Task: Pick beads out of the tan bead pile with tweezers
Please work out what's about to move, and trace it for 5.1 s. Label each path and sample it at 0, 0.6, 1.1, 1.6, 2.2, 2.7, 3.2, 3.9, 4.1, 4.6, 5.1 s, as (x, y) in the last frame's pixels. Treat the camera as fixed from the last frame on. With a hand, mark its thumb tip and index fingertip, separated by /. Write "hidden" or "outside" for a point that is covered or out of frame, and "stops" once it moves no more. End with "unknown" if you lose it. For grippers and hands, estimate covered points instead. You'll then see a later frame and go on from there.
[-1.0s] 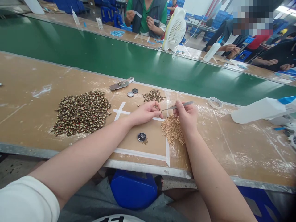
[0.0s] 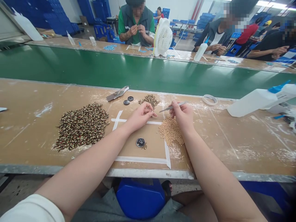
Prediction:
metal tweezers: (173, 107) (165, 120) (162, 123) (175, 114) (178, 110) (176, 110) (177, 110) (176, 109) (175, 109) (174, 113) (176, 108)
left hand: (153, 113)/(152, 111) (152, 110)/(151, 107) (151, 110)/(154, 111) (161, 118)/(158, 124) (159, 114)/(157, 120) (159, 113)/(157, 120) (159, 113)/(157, 120) (159, 111)/(159, 118) (158, 111)/(159, 118) (158, 113)/(159, 120) (157, 109)/(156, 115)
right hand: (173, 101)/(170, 108) (159, 121)/(164, 128) (156, 127)/(163, 130) (173, 111)/(169, 117) (179, 105)/(173, 111) (177, 104)/(171, 111) (177, 105)/(171, 111) (178, 102)/(172, 110) (177, 102)/(172, 111) (170, 111)/(167, 116) (178, 104)/(172, 109)

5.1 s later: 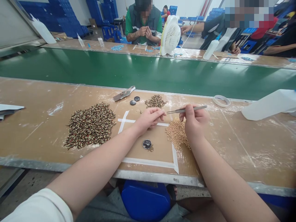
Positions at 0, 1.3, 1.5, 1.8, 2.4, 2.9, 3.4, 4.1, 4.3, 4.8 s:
metal tweezers: (186, 110) (183, 116) (166, 126) (177, 115) (185, 111) (185, 112) (185, 113) (187, 110) (188, 110) (156, 129)
left hand: (165, 110)/(164, 116) (162, 109)/(166, 108) (162, 108)/(166, 107) (163, 108)/(166, 109) (166, 112)/(168, 116) (165, 112)/(167, 116) (166, 112)/(168, 115) (167, 113)/(171, 113) (165, 110)/(168, 114) (163, 113)/(156, 115)
right hand: (189, 105)/(181, 110) (183, 110)/(177, 116) (160, 131)/(163, 134) (167, 119)/(166, 121) (174, 110)/(173, 113) (173, 112)/(172, 113) (173, 113)/(171, 115) (178, 109)/(175, 115) (179, 108)/(175, 116) (147, 135)/(152, 141)

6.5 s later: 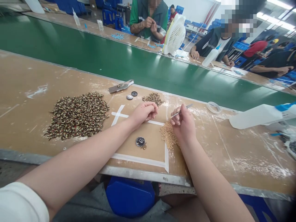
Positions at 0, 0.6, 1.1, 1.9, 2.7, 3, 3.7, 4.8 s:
metal tweezers: (180, 112) (153, 127) (152, 128) (184, 109) (179, 109) stops
left hand: (154, 112)/(157, 113) (154, 112)/(156, 111) (155, 111)/(159, 110) (164, 117)/(162, 116) (164, 119)/(163, 114) (164, 119)/(163, 113) (164, 120)/(159, 111) (165, 119)/(162, 113)
right hand: (183, 103)/(179, 113) (144, 132)/(148, 140) (143, 133)/(146, 140) (182, 104)/(176, 113) (174, 105)/(171, 114) stops

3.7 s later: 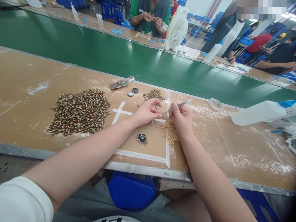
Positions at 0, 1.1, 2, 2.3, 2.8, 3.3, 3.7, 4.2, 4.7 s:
metal tweezers: (179, 106) (180, 106) (171, 110) (167, 115) (166, 117) (181, 108) (178, 109) (184, 108) (183, 113)
left hand: (165, 116)/(160, 108) (165, 116)/(163, 110) (153, 112)/(154, 110) (157, 108)/(157, 105) (157, 104)/(158, 103) (165, 108)/(165, 113) (166, 112)/(163, 119) (165, 108)/(161, 116) (164, 107)/(162, 115)
right hand: (173, 102)/(172, 113) (174, 102)/(171, 111) (163, 113)/(165, 121) (160, 119)/(163, 125) (159, 121)/(162, 126) (177, 105)/(172, 113) (178, 104)/(173, 110) (174, 105)/(174, 108) (169, 109)/(171, 113)

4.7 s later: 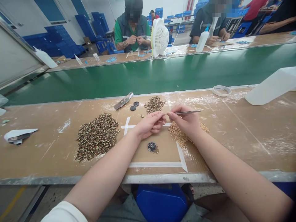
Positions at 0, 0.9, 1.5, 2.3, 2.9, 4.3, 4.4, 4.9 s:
metal tweezers: (182, 113) (181, 113) (181, 112) (183, 112) (176, 115) (162, 129) (161, 131) (159, 134)
left hand: (164, 113)/(165, 119) (164, 113)/(163, 121) (164, 112)/(163, 121) (165, 114)/(167, 124) (136, 120)/(136, 121) (164, 118)/(165, 116) (164, 118)/(166, 116) (166, 122)/(169, 119)
right hand: (168, 113)/(172, 116) (168, 112)/(169, 117) (168, 112)/(169, 116) (170, 111)/(172, 119) (164, 116)/(166, 124) (152, 134)/(160, 140) (150, 138)/(159, 143) (149, 143)/(158, 146)

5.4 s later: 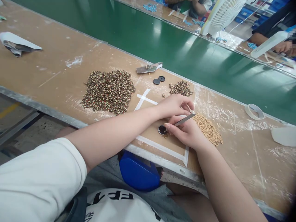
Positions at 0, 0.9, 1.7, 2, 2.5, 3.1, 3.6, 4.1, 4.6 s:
metal tweezers: (180, 121) (221, 105) (216, 105) (216, 106) (221, 105) (225, 105) (220, 105) (217, 101) (234, 92)
small brass cap: hidden (191, 111) (191, 111) (190, 110) (194, 109) (195, 115) (196, 111) (199, 102) (180, 127)
left hand: (189, 115)/(192, 112) (193, 113)/(190, 105) (192, 114)/(189, 106) (192, 113)/(188, 104) (195, 112)/(190, 103) (200, 117)/(191, 106) (198, 113)/(192, 107) (196, 104)/(199, 99) (164, 130)/(196, 126)
right hand: (165, 126)/(171, 132) (211, 99)/(205, 111) (206, 99)/(202, 111) (205, 99)/(202, 111) (215, 97)/(207, 108) (220, 96)/(209, 106) (217, 97)/(206, 106) (209, 93)/(206, 100) (138, 74)/(137, 72)

